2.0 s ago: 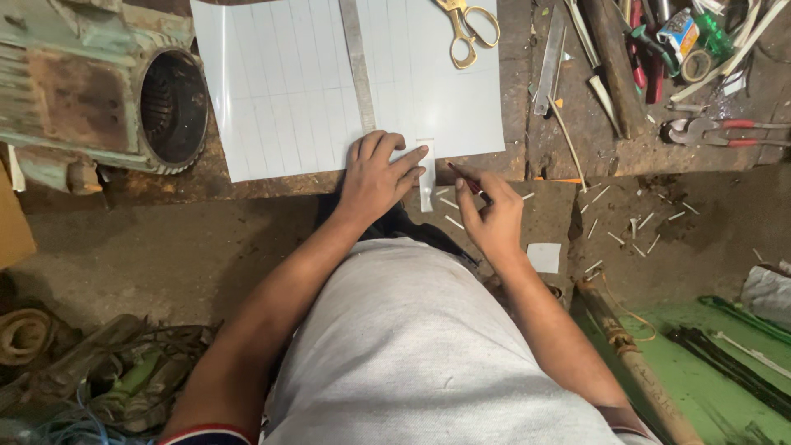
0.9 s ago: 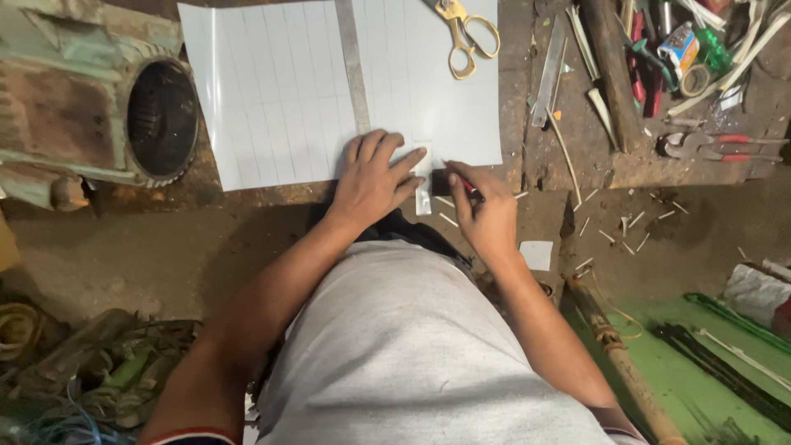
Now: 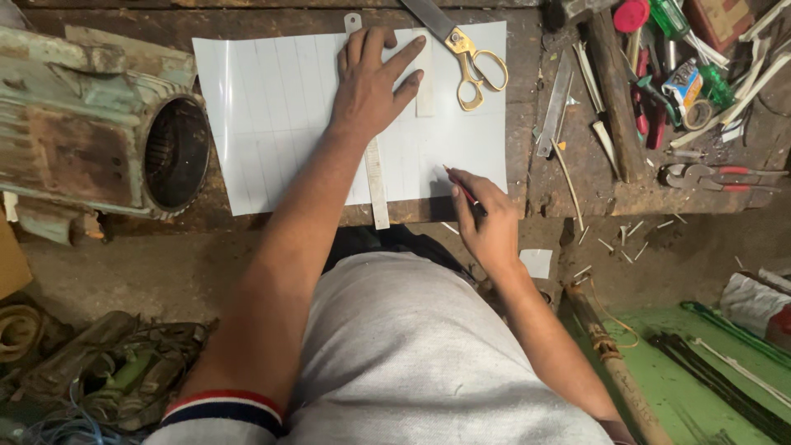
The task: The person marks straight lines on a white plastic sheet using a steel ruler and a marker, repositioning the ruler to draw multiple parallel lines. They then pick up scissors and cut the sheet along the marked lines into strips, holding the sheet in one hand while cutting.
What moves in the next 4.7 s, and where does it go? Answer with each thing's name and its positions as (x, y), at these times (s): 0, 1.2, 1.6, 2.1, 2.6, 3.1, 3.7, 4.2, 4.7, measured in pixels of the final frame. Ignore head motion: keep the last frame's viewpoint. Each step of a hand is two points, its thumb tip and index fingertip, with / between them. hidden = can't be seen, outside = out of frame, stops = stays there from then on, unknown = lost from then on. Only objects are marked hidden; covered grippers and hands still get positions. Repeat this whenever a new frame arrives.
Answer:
steel ruler: (370, 138) (369, 134) (426, 153) (440, 141) (439, 137) (438, 138) (437, 135) stops
red marker pen: (465, 188) (452, 116) (465, 191) (470, 187) (470, 186) (470, 187) (470, 187) (470, 187) (483, 179)
small translucent template strip: (424, 75) (454, 91) (484, 141) stops
left hand: (425, 71)/(430, 31) (395, 85)/(399, 34) (432, 152)/(428, 76) (446, 143)/(438, 58) (432, 162)/(429, 57) (431, 162)/(431, 56) stops
right hand: (457, 188)/(456, 172) (445, 135)/(439, 106) (449, 204)/(452, 181) (433, 223)/(461, 178) (433, 220)/(462, 176) (433, 221)/(459, 178) (431, 221)/(458, 178) (429, 221)/(456, 178) (454, 208)/(470, 175)

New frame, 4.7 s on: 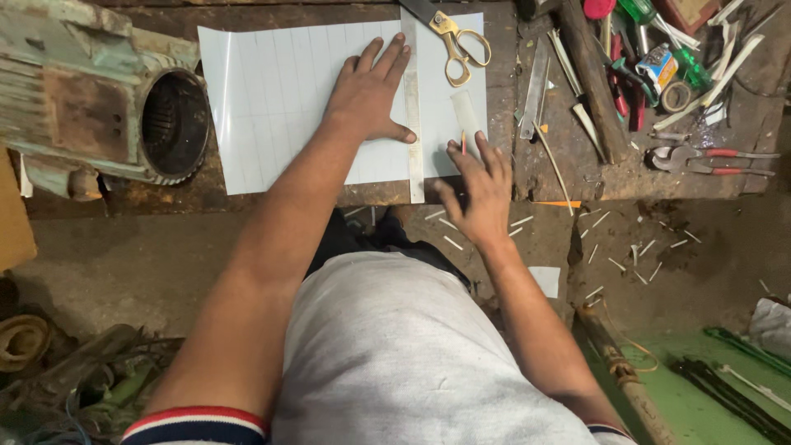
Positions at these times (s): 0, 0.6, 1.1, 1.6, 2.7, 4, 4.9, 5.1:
red marker pen: (463, 152) (439, 185) (419, 26) (457, 204) (431, 212) (449, 249) (497, 221) (494, 223)
left hand: (413, 146)/(409, 40) (413, 146)/(409, 40) (415, 144)/(407, 37) (414, 138)/(407, 45) (258, 201)/(260, 176) (313, 180)/(335, 162) (366, 180)/(385, 162) (374, 181)/(394, 163)
right hand: (436, 182)/(450, 148) (433, 190)/(428, 161) (397, 16)/outside (451, 210)/(448, 174) (424, 221)/(431, 191) (439, 251)/(452, 232) (486, 225)/(493, 200) (485, 227)/(491, 201)

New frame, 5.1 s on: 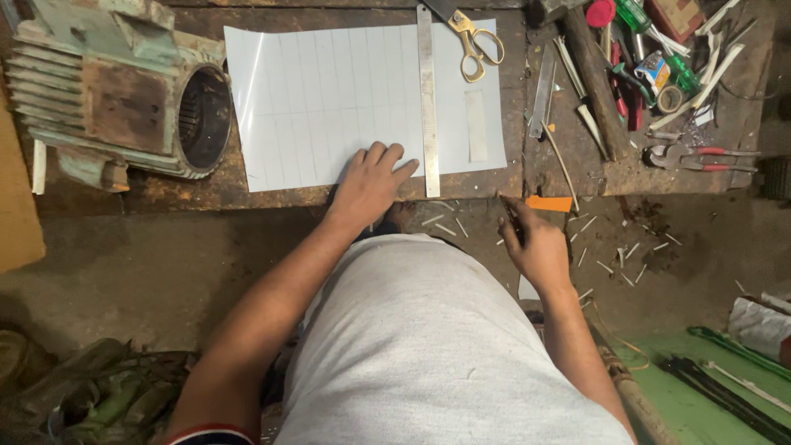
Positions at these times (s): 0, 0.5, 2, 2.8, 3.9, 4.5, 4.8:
white lined plastic sheet: (368, 104) (368, 104) outside (370, 75) (360, 58) stops
red marker pen: (512, 216) (499, 172) (498, 113) stops
gold-handled scissors: (461, 23) (461, 23) outside (476, 222) (453, 193) (452, 194) (484, 202)
left hand: (394, 178)/(413, 160) (391, 157)/(402, 121) outside (357, 88)/(331, 46) (339, 74)/(320, 40) stops
right hand: (501, 222)/(507, 197) (485, 191)/(489, 167) outside (485, 254)/(497, 264) (450, 214)/(453, 229) (446, 214)/(466, 226) (473, 226)/(492, 229)

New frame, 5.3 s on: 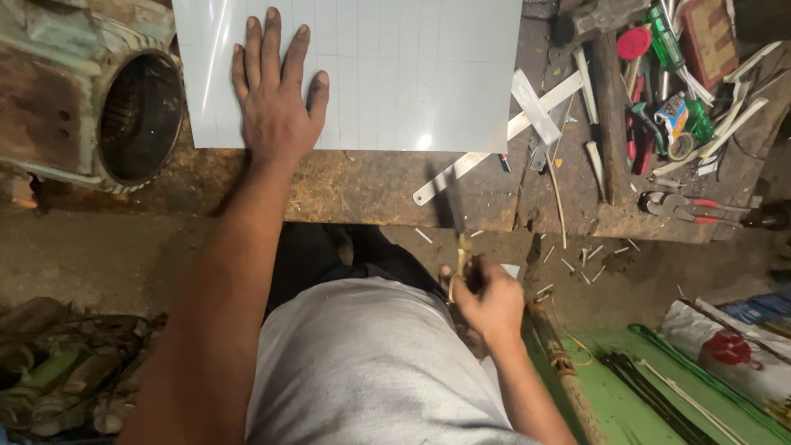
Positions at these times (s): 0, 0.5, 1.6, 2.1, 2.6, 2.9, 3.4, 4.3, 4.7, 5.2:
white lined plastic sheet: (349, 64) (350, 67) (349, 73) (350, 73) (349, 74) (350, 68) (349, 66) (343, 63) (344, 63) (333, 62)
gold-handled scissors: (462, 245) (439, 209) (431, 214) (434, 197) (433, 179) (436, 162) (439, 147) (443, 109) (443, 94) (442, 76)
left hand: (325, 69)/(303, 20) (326, 68)/(304, 19) (324, 68)/(304, 18) (324, 68)/(305, 18) (325, 64)/(307, 14) (327, 63)/(307, 10) (330, 63)/(310, 13) (336, 63)/(317, 15) (340, 64)/(322, 13) (339, 62)/(322, 10)
right hand: (448, 273)/(472, 278) (430, 238)/(433, 251) (421, 242)/(426, 260) (424, 224)/(430, 242) (424, 208)/(421, 221) (429, 191)/(425, 206) (429, 172)/(427, 190) (433, 129)/(432, 152) (427, 111)/(427, 136) (424, 90)/(424, 114)

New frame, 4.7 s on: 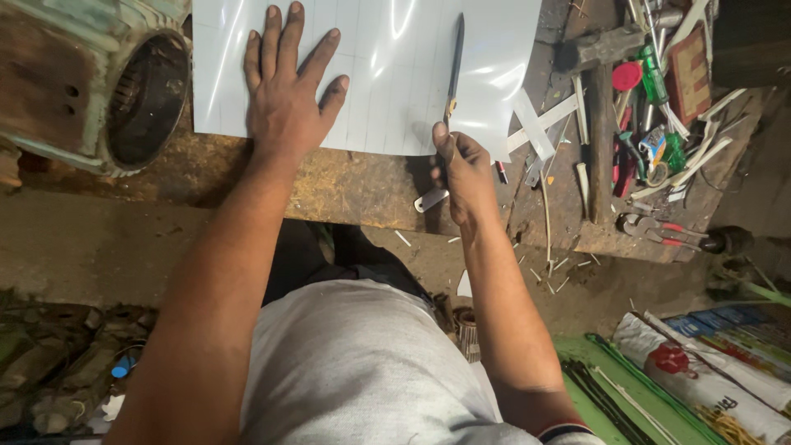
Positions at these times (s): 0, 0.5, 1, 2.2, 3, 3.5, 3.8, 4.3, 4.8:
white lined plastic sheet: (358, 67) (348, 65) (337, 64) (331, 68) (412, 73) (382, 72) (378, 80) stops
gold-handled scissors: (451, 108) (453, 90) (456, 76) (460, 59) (446, 232) (393, 216) (382, 213) (379, 215) (380, 191)
left hand: (354, 68)/(342, 16) (355, 66)/(343, 13) (358, 64)/(346, 9) (356, 62)/(345, 8) (355, 85)/(355, 22) (331, 53)/outside (330, 49)/outside (332, 52)/outside (330, 49)/outside
right hand: (436, 123)/(431, 146) (436, 102)/(431, 124) (432, 81)/(439, 115) (436, 65)/(446, 101) (436, 268)/(446, 278) (391, 243)/(390, 256) (374, 238)/(379, 255) (367, 241)/(377, 258) (369, 216)/(375, 233)

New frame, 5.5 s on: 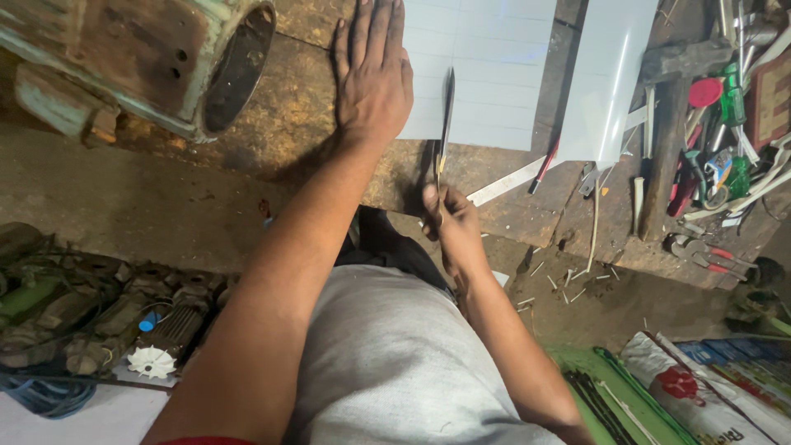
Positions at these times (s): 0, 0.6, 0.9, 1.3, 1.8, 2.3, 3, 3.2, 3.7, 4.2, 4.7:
white lined plastic sheet: (455, 64) (459, 59) (456, 54) (447, 43) (418, 33) (416, 25) (417, 23) (417, 19) (417, 14) (416, 17) (405, 34)
gold-handled scissors: (441, 163) (445, 132) (448, 114) (450, 97) (454, 64) (457, 43) outside outside outside outside (457, 131)
wide lined white plastic strip: hidden hidden hidden (507, 42) (511, 27) (517, 15) outside outside outside outside (529, 11)
left hand: (411, 40)/outside (409, 41)/outside (409, 41)/outside (409, 40)/outside (411, 46)/outside (409, 45)/outside (412, 45)/outside (413, 42)/outside (414, 41)/outside (415, 40)/outside (395, 100)/(368, 33)
right hand: (427, 184)/(426, 201) (430, 150)/(429, 172) (431, 130)/(429, 153) (431, 111)/(431, 133) (431, 72)/(435, 91) (432, 44)/(442, 45) outside outside/(442, 9) outside outside (438, 148)/(443, 151)

